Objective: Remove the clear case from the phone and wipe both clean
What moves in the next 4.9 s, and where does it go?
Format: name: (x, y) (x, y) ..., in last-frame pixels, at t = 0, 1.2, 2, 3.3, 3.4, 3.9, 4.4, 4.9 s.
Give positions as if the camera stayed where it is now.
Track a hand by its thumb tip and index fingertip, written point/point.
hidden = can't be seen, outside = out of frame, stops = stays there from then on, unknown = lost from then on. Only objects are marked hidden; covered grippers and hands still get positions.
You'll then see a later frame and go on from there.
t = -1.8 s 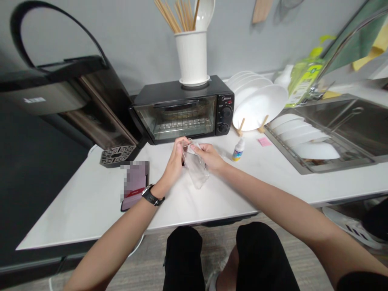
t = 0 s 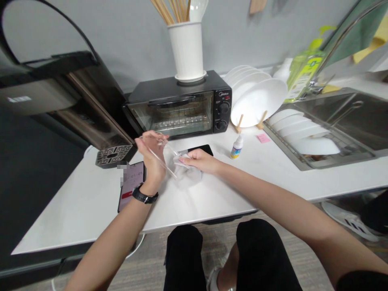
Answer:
clear phone case: (168, 160) (185, 169) (185, 168) (168, 163) (175, 168) (161, 146) (197, 179) (202, 181)
light grey cleaning cloth: (186, 168) (189, 161) (190, 165) (186, 175) (186, 176) (187, 157) (199, 136) (212, 178)
left hand: (137, 138)/(160, 139) (149, 148)/(172, 145) (156, 145)/(173, 145) (140, 136)/(157, 142) (149, 140)/(165, 145) (137, 134)/(152, 139) (180, 175)/(179, 174) (194, 197)/(182, 169)
right hand: (178, 158)/(184, 166) (182, 153)/(183, 161) (180, 153)/(189, 161) (175, 170)/(182, 173) (174, 167)/(183, 171) (181, 145)/(194, 156) (201, 127)/(201, 139) (203, 195)/(202, 177)

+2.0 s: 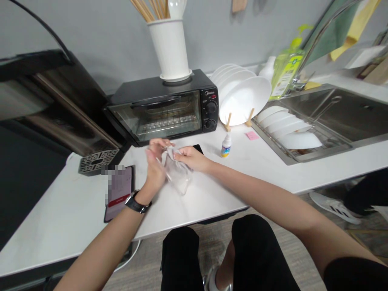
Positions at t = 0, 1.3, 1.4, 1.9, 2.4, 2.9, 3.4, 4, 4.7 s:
clear phone case: (173, 171) (155, 167) (162, 171) (146, 150) (188, 181) (192, 183) (190, 182) (191, 181) (195, 181)
light grey cleaning cloth: (178, 167) (175, 178) (175, 179) (175, 159) (186, 137) (202, 178) (204, 175) (188, 182) (182, 195)
left hand: (138, 149)/(160, 147) (121, 141)/(142, 145) (131, 144)/(151, 149) (116, 139)/(136, 143) (169, 178)/(169, 178) (185, 199)/(171, 172) (187, 199)/(171, 170) (184, 200)/(169, 171) (184, 201)/(168, 171)
right hand: (167, 156)/(178, 163) (162, 174)/(171, 176) (162, 171)/(172, 174) (168, 148)/(183, 158) (186, 128)/(189, 139) (194, 197)/(192, 178) (194, 192)/(199, 172) (183, 199)/(188, 177) (172, 224)/(178, 194)

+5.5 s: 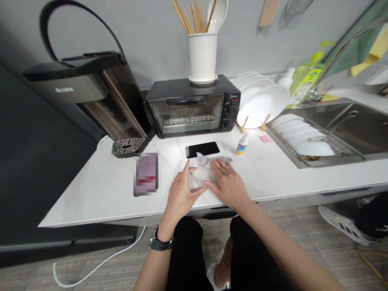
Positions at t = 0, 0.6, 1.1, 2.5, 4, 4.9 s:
light grey cleaning cloth: (208, 168) (201, 175) (201, 176) (209, 173) (200, 182) (212, 167)
right hand: (203, 185)/(209, 166) (195, 195)/(199, 173) (197, 193)/(202, 174) (212, 187)/(218, 171) (194, 205)/(198, 179) (203, 184)/(211, 166)

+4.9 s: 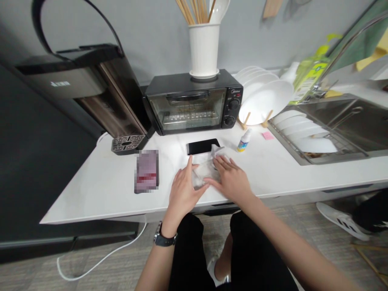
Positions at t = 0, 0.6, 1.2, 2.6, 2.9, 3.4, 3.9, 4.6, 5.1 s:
light grey cleaning cloth: (213, 164) (203, 177) (209, 175) (208, 174) (204, 171) (203, 176) (203, 179) (222, 166) (246, 170)
left hand: (206, 184)/(192, 155) (203, 185)/(192, 156) (206, 184)/(193, 155) (206, 185)/(194, 155) (206, 184)/(194, 155) (206, 186)/(194, 156) (205, 184)/(195, 156) (205, 184)/(200, 164) (196, 162)/(195, 159)
right hand: (204, 181)/(212, 163) (197, 196)/(203, 172) (205, 194)/(212, 172) (211, 194)/(214, 172) (203, 192)/(207, 170) (202, 197)/(205, 175) (199, 203)/(201, 177) (227, 178)/(225, 168) (253, 166)/(245, 166)

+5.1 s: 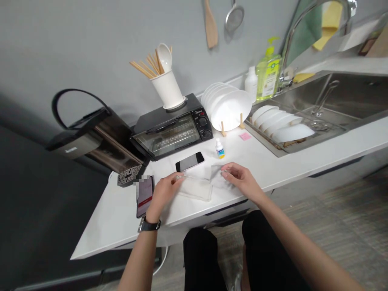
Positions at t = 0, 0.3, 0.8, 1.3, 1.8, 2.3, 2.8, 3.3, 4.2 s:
light grey cleaning cloth: (220, 176) (219, 177) (219, 178) (177, 148) (177, 160) (174, 165) (172, 167) stops
lilac smartphone: (190, 162) (191, 161) (192, 156) (186, 159) (179, 161) (178, 162) (178, 162) (181, 163) (186, 165)
left hand: (183, 179)/(183, 175) (188, 168)/(186, 160) (196, 159)/(193, 149) unknown
right hand: (222, 172)/(222, 172) (221, 175)/(220, 174) (222, 175)/(220, 176) (181, 153)/(176, 150) (184, 170)/(177, 167) (182, 173)/(175, 170) (181, 174)/(175, 172) (181, 174)/(174, 174) (181, 175)/(171, 166)

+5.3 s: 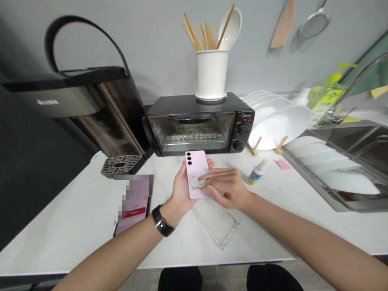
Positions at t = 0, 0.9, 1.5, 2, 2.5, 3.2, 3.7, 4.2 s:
light grey cleaning cloth: (198, 181) (192, 178) (202, 188) (212, 160) (197, 176) (206, 160) (195, 177) (194, 181)
left hand: (190, 161)/(207, 159) (197, 163)/(213, 162) (193, 162)/(212, 161) (193, 161)/(204, 159) (193, 163)/(203, 158) (196, 162)/(207, 158) (192, 160)/(206, 157) (187, 160)/(203, 157)
right hand: (209, 186)/(203, 190) (203, 198)/(193, 187) (204, 181)/(198, 178) (207, 169)/(204, 159) (196, 198)/(190, 177) (197, 196)/(200, 163) (197, 211)/(188, 178) (195, 216)/(190, 183)

